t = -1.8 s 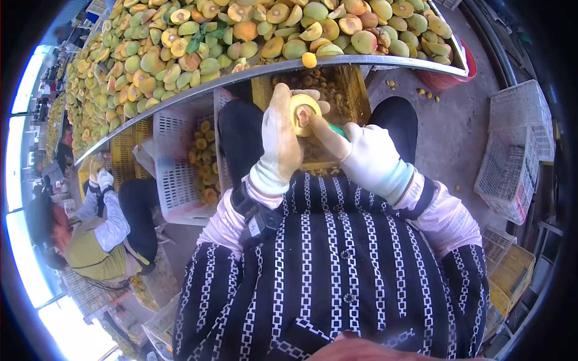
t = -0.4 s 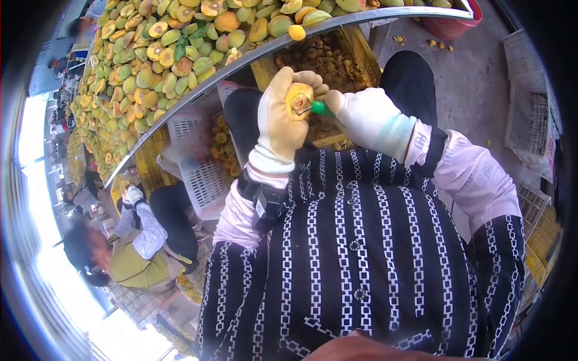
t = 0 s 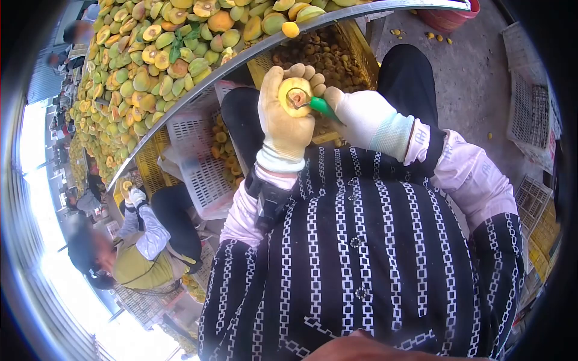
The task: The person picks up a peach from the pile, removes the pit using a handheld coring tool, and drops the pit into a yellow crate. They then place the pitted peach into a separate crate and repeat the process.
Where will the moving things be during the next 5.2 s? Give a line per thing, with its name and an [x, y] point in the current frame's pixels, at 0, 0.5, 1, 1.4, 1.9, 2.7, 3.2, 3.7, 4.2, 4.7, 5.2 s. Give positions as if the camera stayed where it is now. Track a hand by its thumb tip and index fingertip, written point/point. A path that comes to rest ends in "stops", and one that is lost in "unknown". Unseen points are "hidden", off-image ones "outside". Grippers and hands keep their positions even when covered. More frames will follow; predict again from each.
green-handled coring tool: [320, 106] [320, 91] [321, 85] [297, 105] [315, 102] [309, 113] [314, 98] [318, 96] [315, 99] [313, 95] [305, 98]
yellow peach half: [295, 97] [289, 77] [262, 83] [279, 95] [284, 98] [294, 103] [290, 96] [289, 90] [282, 89] [289, 93] [280, 84]
left hand: [270, 72]/[295, 67] [262, 68]/[281, 53] [239, 81]/[265, 60] [240, 83]/[281, 65] [247, 85]/[293, 80] [271, 77]/[300, 96] [271, 74]/[299, 91] [262, 79]/[292, 67] [263, 87]/[272, 71] [261, 81]/[279, 67] [248, 63]/[277, 62]
right hand: [333, 119]/[331, 102] [319, 101]/[326, 85] [325, 103]/[314, 70] [318, 115]/[285, 90] [328, 124]/[288, 95] [330, 126]/[299, 97] [321, 116]/[305, 84] [330, 114]/[310, 74] [313, 120]/[313, 101] [328, 101]/[322, 88] [305, 128]/[306, 113]

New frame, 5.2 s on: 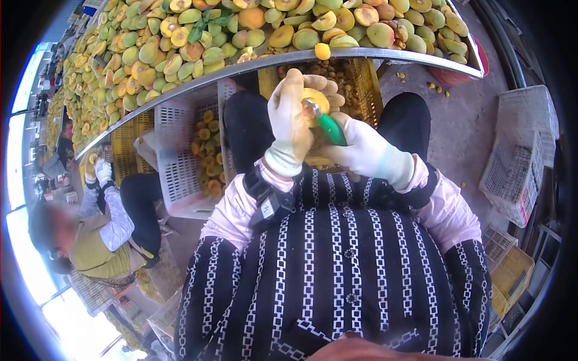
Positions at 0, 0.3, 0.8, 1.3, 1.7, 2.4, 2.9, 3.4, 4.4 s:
green-handled coring tool: [329, 125] [336, 133] [323, 127] [329, 104] [346, 102] [351, 108] [365, 92] [345, 101] [346, 98]
yellow peach half: [313, 106] [314, 116] [304, 105] [294, 90] hidden hidden hidden hidden hidden
left hand: [290, 74]/[317, 83] [297, 81]/[320, 93] [289, 81]/[304, 83] [267, 78]/[287, 70] [177, 123]/[165, 115] [224, 26]/[226, 27] [278, 75]/[292, 75] [304, 147]/[301, 142] [310, 150]/[304, 146]
right hand: [323, 153]/[325, 139] [334, 163]/[338, 161] [321, 146]/[324, 126] [325, 118]/[335, 97] [336, 117]/[340, 105] [349, 121]/[351, 97] [358, 101]/[357, 92] [344, 106]/[346, 104] [344, 103]/[347, 100]

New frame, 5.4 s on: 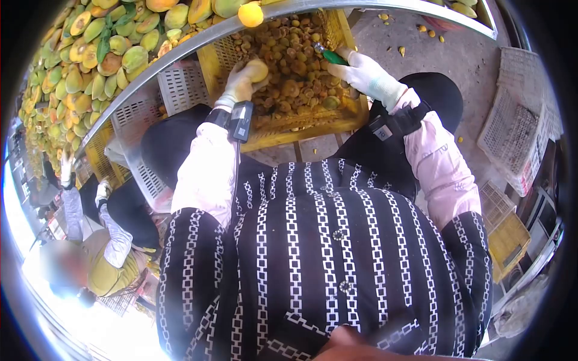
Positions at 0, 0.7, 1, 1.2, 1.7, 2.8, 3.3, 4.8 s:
green-handled coring tool: [331, 57] [329, 61] [324, 61] [325, 54] [326, 51] [336, 112] [306, 99] [242, 59]
small yellow-green peach half: [257, 70] hidden hidden hidden [230, 96] hidden hidden [132, 78]
left hand: [259, 67]/[258, 60] [292, 98]/[284, 88] [299, 115]/[292, 102] [292, 105]/[296, 101] [218, 74]/[249, 43] [117, 50]/[123, 39] [124, 50]/[117, 40] [100, 93]/[112, 55]
right hand: [330, 74]/[332, 65] [321, 65]/[325, 56] [320, 70]/[325, 64] [322, 64]/[328, 60] [321, 62]/[328, 55] [343, 115]/[338, 110] [309, 113]/[302, 106] [253, 117]/[242, 35]

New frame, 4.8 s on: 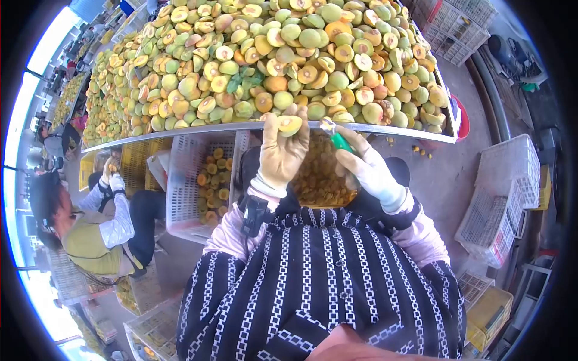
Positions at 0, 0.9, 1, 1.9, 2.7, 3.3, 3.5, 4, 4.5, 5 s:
green-handled coring tool: [339, 140] [342, 148] [339, 148] [315, 161] [321, 157] [326, 159] [323, 151] [333, 144] [343, 157] [356, 162]
small yellow-green peach half: [289, 125] [319, 136] [316, 134] [304, 138] [311, 141] [313, 145] [311, 136] [316, 143] [221, 158] hidden
left hand: [267, 118]/[287, 109] [313, 123]/[325, 119] [311, 124]/[320, 118] [296, 122]/[312, 133] [306, 122]/[318, 134] [300, 124]/[319, 131] [296, 120]/[316, 125] [305, 140]/[315, 128] [225, 156]/[210, 142] [286, 107]/[289, 88]
right hand: [341, 154]/[337, 133] [344, 165]/[329, 133] [341, 165]/[326, 133] [316, 174]/[307, 146] [318, 173]/[323, 165] [323, 174]/[326, 175] [321, 165]/[328, 166] [323, 150]/[326, 148] [336, 165]/[340, 154] [349, 170]/[354, 159]

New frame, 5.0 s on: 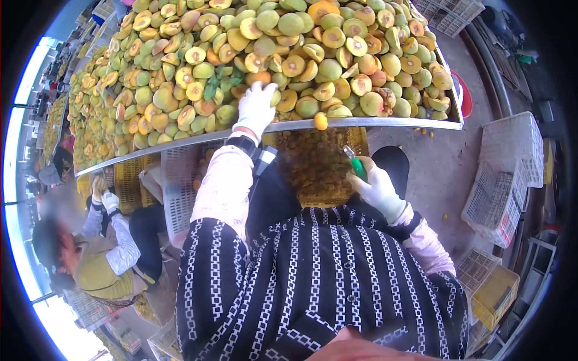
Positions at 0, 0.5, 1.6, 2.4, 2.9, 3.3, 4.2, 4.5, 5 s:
green-handled coring tool: [357, 166] [325, 165] [325, 172] [319, 181] [316, 175] [316, 167] [322, 178] [325, 175] [328, 169]
green-skinned peach half: [270, 95] [273, 142] [314, 166] [307, 171] [304, 155] [308, 149] [306, 156] [309, 153] [316, 145]
left hand: [272, 106]/[273, 84] [246, 125]/[279, 116] [299, 143]/[322, 151] [300, 150]/[314, 158] [292, 138]/[306, 143] [296, 132]/[309, 140] [302, 147]/[309, 140] [303, 150]/[311, 136] [293, 135]/[316, 130]
right hand: [349, 176]/[354, 161] [324, 178]/[323, 151] [339, 183]/[337, 169] [322, 194]/[325, 178] [312, 195]/[312, 190] [314, 191]/[314, 186] [318, 192]/[325, 197] [320, 190]/[332, 194] [320, 186]/[325, 190]

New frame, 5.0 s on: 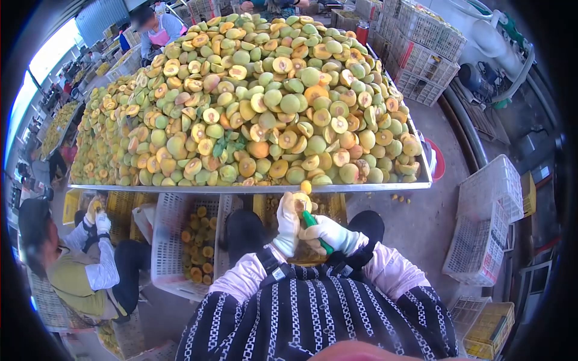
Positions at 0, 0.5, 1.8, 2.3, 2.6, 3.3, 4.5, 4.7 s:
green-handled coring tool: [310, 220] [312, 223] [313, 218] [319, 225] [336, 228] [326, 222] [324, 209] [319, 208]
green-skinned peach half: [301, 203] [307, 207] [247, 225] hidden hidden hidden hidden hidden
large green-skinned peach half: [228, 172] [228, 172] [228, 172] [228, 172] [238, 159] [291, 201] [300, 214] [302, 219]
left hand: [283, 193]/[302, 192] [292, 195]/[309, 200] [237, 219]/[251, 210] [249, 168]/[247, 153] [249, 175]/[246, 157] [272, 192]/[294, 184] [298, 215]/[302, 199] [310, 221]/[307, 202]
right hand: [302, 234]/[307, 237] [306, 238]/[304, 236] [309, 224]/[313, 213] [316, 233]/[319, 219] [332, 236]/[336, 218] [325, 233]/[325, 211] [315, 219]/[315, 223] [309, 216]/[307, 223]

